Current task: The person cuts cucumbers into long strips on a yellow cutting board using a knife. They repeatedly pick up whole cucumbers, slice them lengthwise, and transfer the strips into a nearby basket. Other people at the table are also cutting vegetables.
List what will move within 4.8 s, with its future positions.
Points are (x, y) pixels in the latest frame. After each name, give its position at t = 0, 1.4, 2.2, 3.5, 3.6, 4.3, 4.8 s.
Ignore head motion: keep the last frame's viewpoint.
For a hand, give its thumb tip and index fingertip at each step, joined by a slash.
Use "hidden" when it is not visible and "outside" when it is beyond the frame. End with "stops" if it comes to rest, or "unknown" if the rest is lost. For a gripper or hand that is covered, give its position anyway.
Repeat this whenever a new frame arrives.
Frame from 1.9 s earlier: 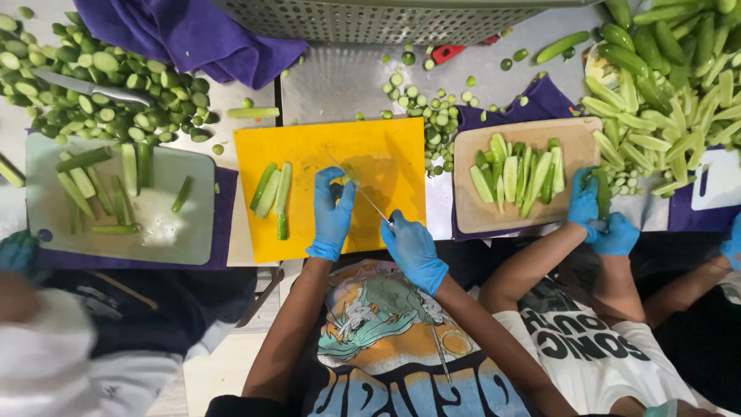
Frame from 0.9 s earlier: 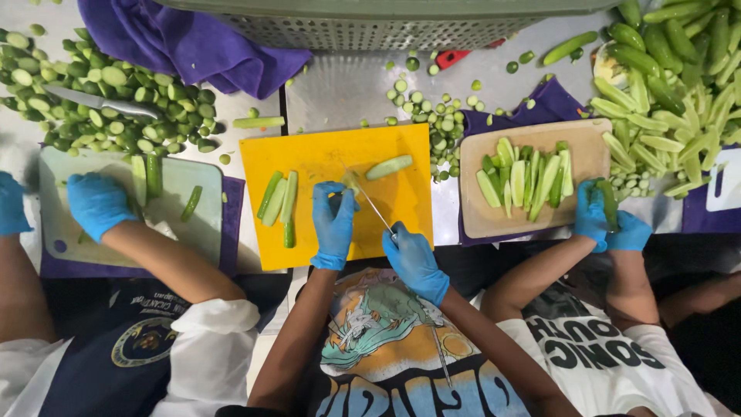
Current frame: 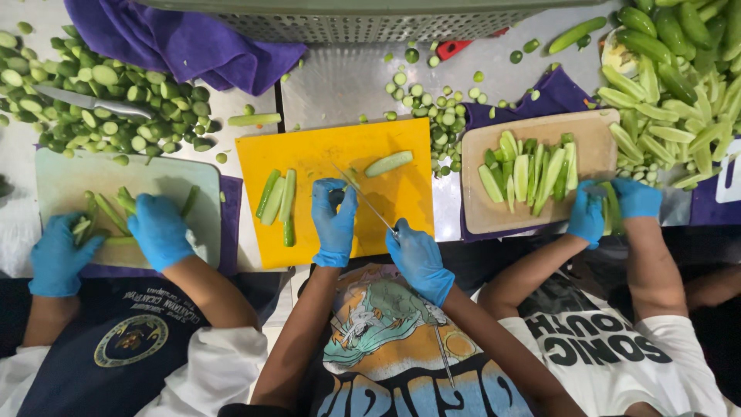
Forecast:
kitchen knife with red handle: (381, 218) (379, 217) (368, 205) (358, 206) (357, 204) (356, 188) (369, 189)
trimmed cucumber: (350, 182) (347, 183) (344, 168) (323, 169) (322, 167) (316, 160) (137, 142)
left hand: (353, 192)/(344, 188) (344, 188)/(341, 186) (336, 179)/(332, 175) (325, 180)/(315, 167) (324, 177)/(313, 166) (317, 171)/(307, 159) (139, 166)/(111, 164)
right hand: (389, 232)/(400, 234) (383, 227)/(391, 231) (376, 219)/(384, 222) (367, 220)/(378, 222) (366, 217)/(377, 219) (364, 202)/(372, 206) (371, 209)/(385, 220)

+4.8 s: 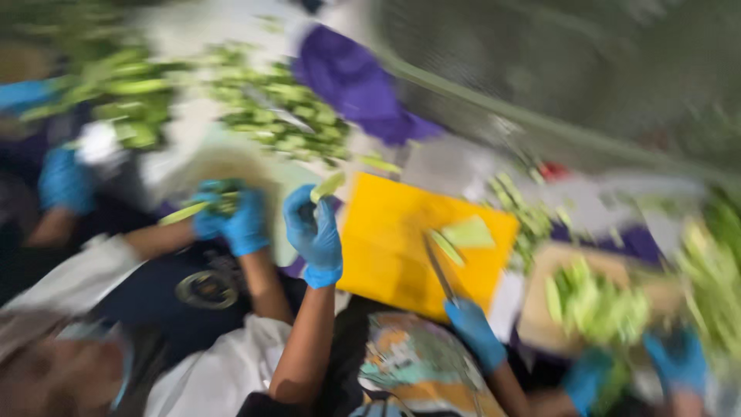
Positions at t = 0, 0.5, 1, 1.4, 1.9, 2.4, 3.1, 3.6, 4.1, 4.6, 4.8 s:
kitchen knife with red handle: (445, 280) (458, 279) (448, 283) (459, 293) (625, 240) outside (687, 265) (498, 293) (459, 286) (479, 285) (479, 282)
small green cucumber: hidden hidden hidden hidden hidden outside (636, 247) (446, 252) (443, 252) stops
bunch of cucumber strips: (461, 236) (461, 236) (461, 236) (488, 244) (470, 226) (395, 223) (376, 241) stops
right hand: (440, 298)/(447, 313) (456, 296)/(464, 305) (464, 307)/(469, 304) (466, 307)/(470, 290) (626, 302)/(627, 309) outside (626, 256)/(634, 261) (480, 300)/(482, 305) (457, 300)/(462, 309) (471, 293)/(475, 304) (473, 295)/(475, 307)

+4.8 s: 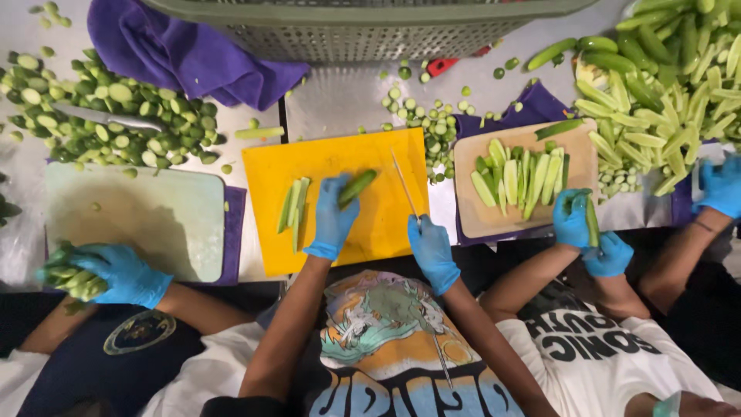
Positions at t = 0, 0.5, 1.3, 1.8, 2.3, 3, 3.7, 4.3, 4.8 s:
kitchen knife with red handle: (410, 199) (394, 208) (397, 197) (389, 214) (381, 216) (376, 207) (393, 204) (376, 216) (371, 210)
right hand: (409, 214)/(416, 225) (397, 221)/(407, 229) (400, 214)/(408, 221) (392, 225)/(400, 230) (388, 228)/(398, 233) (384, 221)/(393, 230) (394, 219)/(400, 231) (382, 229)/(391, 232) (379, 225)/(388, 230)

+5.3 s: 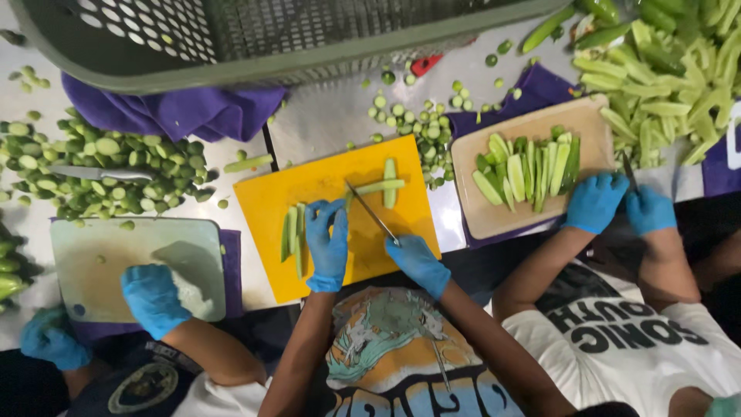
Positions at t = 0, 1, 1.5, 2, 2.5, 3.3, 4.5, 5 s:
kitchen knife with red handle: (380, 222) (371, 239) (367, 234) (366, 230) (372, 218) (365, 238) (364, 229) (385, 219)
small green cucumber: (347, 199) (344, 202) (343, 202) (342, 201) (339, 202) (335, 206) (335, 209) (205, 221)
left hand: (343, 214)/(341, 204) (342, 216)/(339, 210) (341, 215)/(337, 207) (340, 215)/(337, 211) (334, 214)/(336, 206) (333, 214)/(330, 206) (335, 219)/(326, 210) (194, 239)/(179, 238)
right hand: (384, 238)/(393, 249) (381, 253)/(388, 253) (379, 249)/(388, 250) (378, 247)/(388, 249) (379, 234)/(387, 245) (372, 252)/(380, 252) (372, 241)/(381, 247) (390, 237)/(403, 251)

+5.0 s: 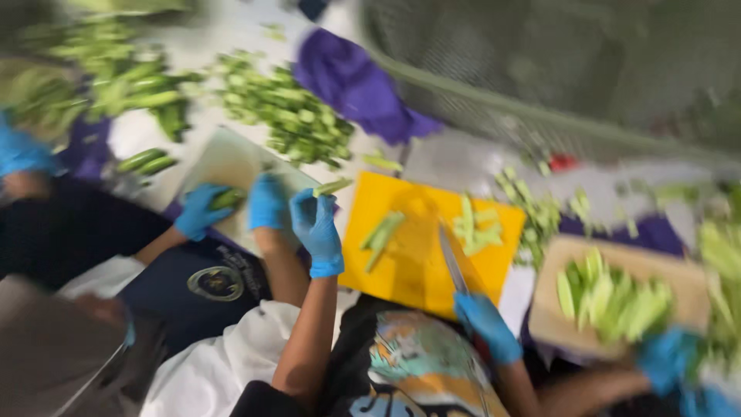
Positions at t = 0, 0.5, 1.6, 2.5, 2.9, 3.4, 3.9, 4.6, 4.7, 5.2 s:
kitchen knife with red handle: (456, 273) (462, 261) (664, 263) (651, 282) (485, 258) (479, 276) (466, 268) (465, 271) (463, 272) (493, 269)
small green cucumber: (331, 188) outside hidden hidden hidden hidden hidden hidden hidden hidden
small green cucumber: hidden hidden hidden (618, 263) (462, 257) (454, 238) (454, 241) (441, 244) stops
bunch of cucumber strips: (476, 227) (476, 227) (474, 232) (370, 220) (363, 227) stops
left hand: (315, 196)/(306, 189) outside (462, 247)/(480, 233) (368, 224)/(360, 196) (442, 257)/(438, 242) (452, 242)/(457, 225) (456, 245)/(457, 230) (441, 248)/(442, 232) stops
right hand: (453, 292)/(457, 312) (463, 280)/(465, 298) (637, 258)/(631, 264) (598, 275)/(606, 280) (453, 274)/(464, 272) (473, 290)/(482, 302) (466, 281)/(473, 293) (465, 286)/(471, 296) (463, 287)/(469, 298) (483, 280)/(489, 292)

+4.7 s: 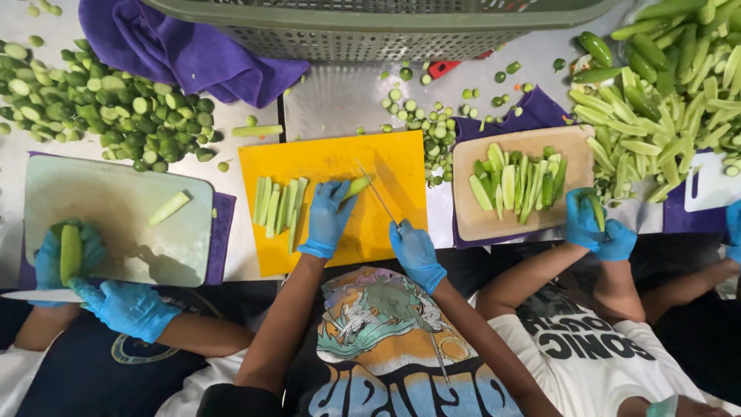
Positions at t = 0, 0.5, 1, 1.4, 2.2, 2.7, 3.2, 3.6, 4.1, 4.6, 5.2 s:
kitchen knife with red handle: (386, 207) (412, 193) (384, 212) (388, 222) (378, 227) (377, 225) (381, 229) (375, 234) (372, 231) (381, 226) (370, 236)
left hand: (356, 193)/(350, 177) (356, 192)/(352, 175) (362, 203)/(359, 184) (367, 204)/(362, 190) (363, 207)/(353, 197) (360, 210)/(350, 198) (353, 210)/(346, 202) (355, 210)/(347, 204) (355, 210)/(348, 204) (346, 209)/(345, 202) (347, 210)/(344, 205)
right hand: (390, 221)/(400, 228) (406, 207)/(415, 216) (391, 229)/(400, 236) (394, 237)/(403, 242) (387, 241)/(399, 248) (382, 237)/(391, 244) (387, 243)/(394, 249) (384, 250)/(395, 254) (383, 242)/(393, 248) (386, 240)/(394, 249) (380, 252)/(390, 254)

